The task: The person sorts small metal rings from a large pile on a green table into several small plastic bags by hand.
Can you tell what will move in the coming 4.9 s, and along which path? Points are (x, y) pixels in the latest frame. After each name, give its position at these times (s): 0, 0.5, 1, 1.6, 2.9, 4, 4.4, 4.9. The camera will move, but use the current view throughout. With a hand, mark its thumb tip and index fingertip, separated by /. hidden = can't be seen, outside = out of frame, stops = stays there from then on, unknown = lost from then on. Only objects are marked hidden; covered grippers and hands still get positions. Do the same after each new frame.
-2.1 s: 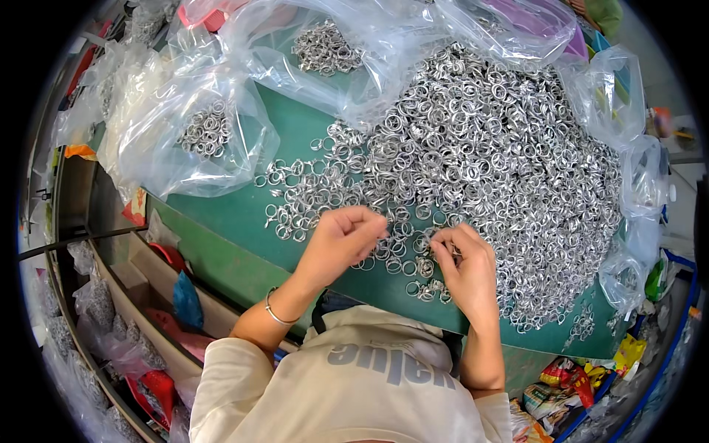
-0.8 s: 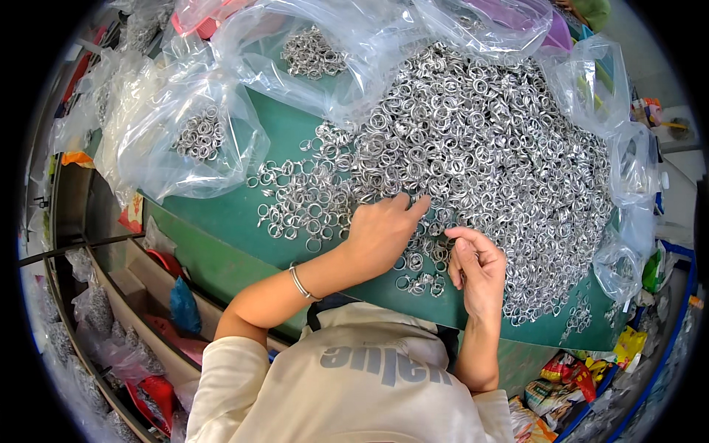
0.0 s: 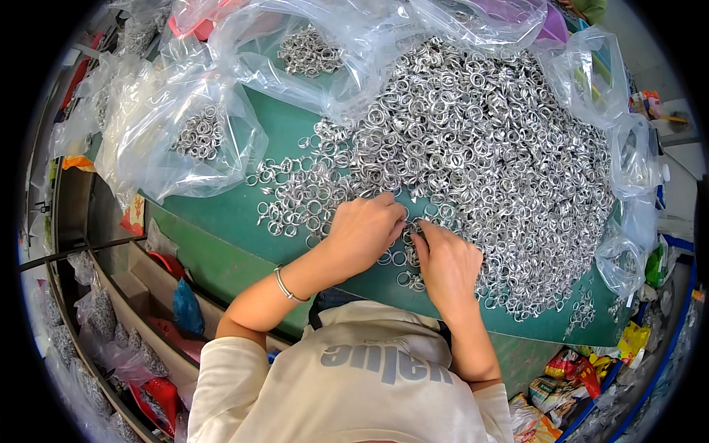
handful of silver metal rings: hidden (460, 261) (462, 247) (442, 250) (454, 243) (454, 241) (454, 240) (469, 251)
handful of silver metal rings: hidden hidden (373, 233) hidden (388, 240) (358, 239) (363, 243) hidden
left hand: (396, 224)/(399, 217) (379, 208)/(384, 211) (386, 216)/(395, 222) (400, 239)/(403, 230) (398, 239)/(401, 236) (385, 233)/(391, 233) (387, 241)/(392, 236) (396, 240)/(398, 229)
right hand: (419, 235)/(425, 234) (440, 251)/(441, 252) (455, 251)/(452, 233) (428, 241)/(432, 236) (439, 234)/(442, 231) (418, 240)/(428, 239) (434, 235)/(436, 233) (421, 234)/(430, 237)

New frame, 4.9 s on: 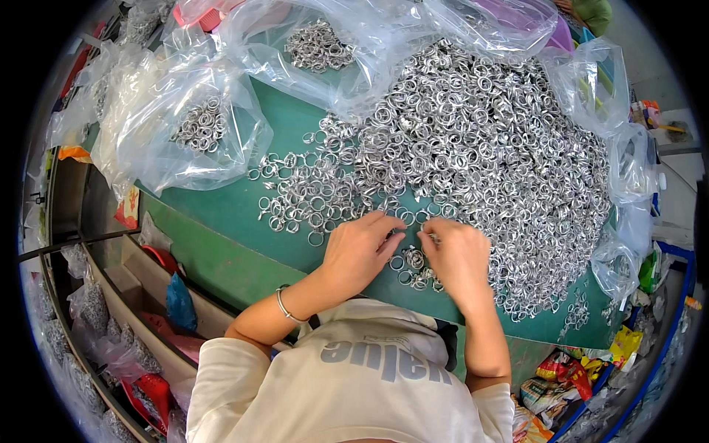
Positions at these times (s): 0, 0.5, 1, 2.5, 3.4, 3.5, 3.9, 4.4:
handful of silver metal rings: (470, 251) (486, 263) (458, 244) hidden hidden hidden hidden hidden
left hand: (398, 238)/(401, 227) (424, 234)/(423, 226) (410, 221)/(414, 199) (412, 222)/(414, 209) (385, 248)/(390, 235) (378, 239)/(382, 226) (380, 244)/(382, 237) (358, 240)/(357, 223)
right hand: (422, 233)/(432, 236) (493, 229)/(488, 237) (444, 233)/(448, 230) (433, 222)/(440, 214) (438, 235)/(440, 232) (446, 235)/(447, 232) (439, 243)/(442, 236) (421, 243)/(423, 228)

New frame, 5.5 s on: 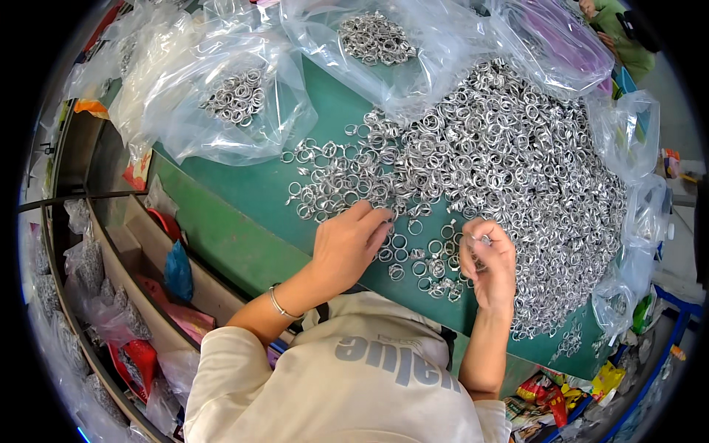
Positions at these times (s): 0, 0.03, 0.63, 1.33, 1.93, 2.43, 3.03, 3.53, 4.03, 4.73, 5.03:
handful of silver metal rings: (479, 259) (479, 256) (467, 253) (455, 249) (458, 258) (462, 269) hidden hidden hidden (439, 300) (442, 301)
handful of silver metal rings: hidden hidden hidden (391, 223) (391, 242) (384, 249) (384, 264) (386, 254) (389, 263) (382, 280) (386, 267)
left hand: (390, 229)/(389, 218) (393, 228)/(392, 217) (406, 227)/(404, 219) (419, 223)/(423, 230) (419, 237)/(422, 226) (416, 249)/(425, 240) (409, 261)/(412, 252) (414, 259)/(422, 249) (416, 271)/(423, 265) (415, 278)/(420, 271) (412, 265)/(421, 258)
right hand: (474, 241)/(472, 235) (485, 242)/(479, 235) (444, 228)/(445, 214) (430, 236)/(428, 234) (433, 238)/(433, 239) (438, 246)/(438, 247) (434, 264)/(435, 254) (426, 272)/(423, 269) (427, 271)/(424, 273) (435, 276)/(423, 285) (432, 277)/(422, 290)

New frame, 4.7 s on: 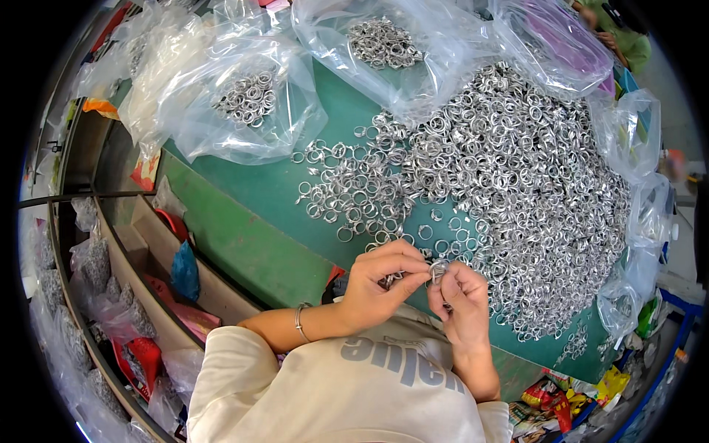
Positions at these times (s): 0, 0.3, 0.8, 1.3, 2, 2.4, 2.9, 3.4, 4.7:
handful of silver metal rings: (445, 299) (448, 300) (466, 289) (457, 302) (460, 298) (462, 296) (471, 287) (442, 233) (451, 249)
left hand: (422, 277)/(427, 270) (419, 265)/(428, 258) (419, 271)/(433, 263) (416, 271)/(431, 265) (417, 271)/(427, 260) (422, 274)/(434, 264) (415, 264)/(420, 258) (395, 217)/(398, 208) (383, 205)/(384, 196)
right hand: (442, 275)/(430, 285) (439, 276)/(428, 290) (444, 275)/(442, 279) (453, 271)/(446, 287) (437, 283)/(434, 293) (441, 279)/(437, 294) (446, 276)/(444, 282) (424, 220)/(424, 207) (451, 233)/(447, 220)

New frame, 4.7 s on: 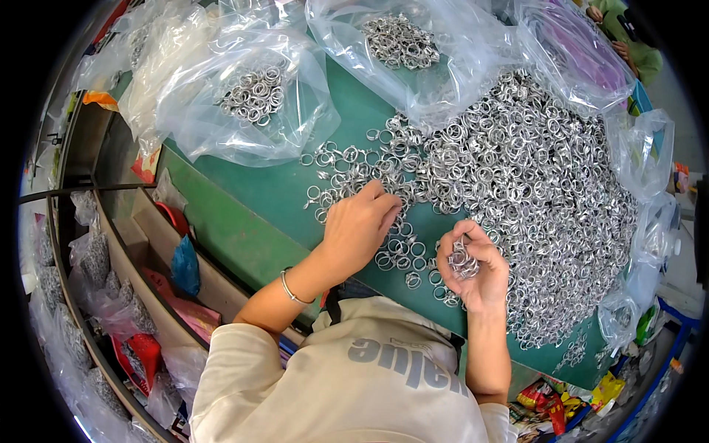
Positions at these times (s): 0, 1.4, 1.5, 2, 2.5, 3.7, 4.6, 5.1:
handful of silver metal rings: (462, 260) (466, 270) (465, 272) (462, 279) (464, 283) (467, 290) (461, 316) (469, 271)
handful of silver metal rings: hidden (403, 253) (401, 255) (398, 257) (400, 249) (389, 278) (382, 254) hidden
left hand: (393, 211)/(395, 202) (427, 253)/(438, 232) (428, 252)/(437, 233) (429, 255)/(434, 245) (425, 262)/(432, 255) (422, 279)/(430, 271) (415, 258)/(415, 255) (389, 237)/(391, 227)
right hand: (462, 244)/(459, 231) (457, 244)/(450, 242) (457, 242)/(449, 240) (458, 245)/(452, 247) (455, 255)/(450, 261) (445, 270)/(446, 268) (454, 285)/(443, 303) (481, 244)/(463, 251)

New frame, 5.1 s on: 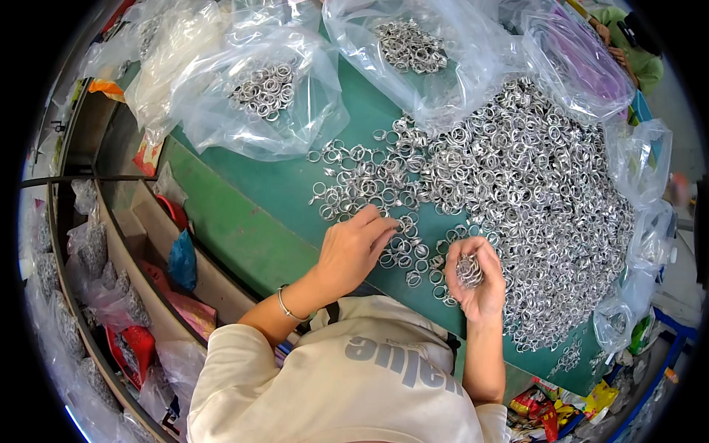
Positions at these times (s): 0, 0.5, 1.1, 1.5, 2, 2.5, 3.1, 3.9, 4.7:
handful of silver metal rings: (469, 270) (468, 258) (467, 243) (468, 238) (440, 250) (401, 228) (408, 226) (423, 228) (415, 232)
handful of silver metal rings: hidden hidden hidden hidden (327, 223) (331, 233) (350, 221) (320, 226) (315, 248)
left hand: (391, 236)/(393, 225) (387, 246)/(388, 227) (365, 229)/(364, 213) (378, 229)/(375, 216) (321, 208)/(336, 213) (349, 229)/(348, 215) (361, 214)/(359, 206) (344, 229)/(348, 216) (322, 251)/(333, 238)
right hand: (480, 244)/(463, 250) (422, 226)/(425, 222) (442, 240)/(440, 239) (472, 205)/(466, 213) (426, 219)/(419, 219) (383, 223)/(390, 220) (396, 218)/(401, 222) (407, 222)/(414, 220) (415, 196)/(397, 207)

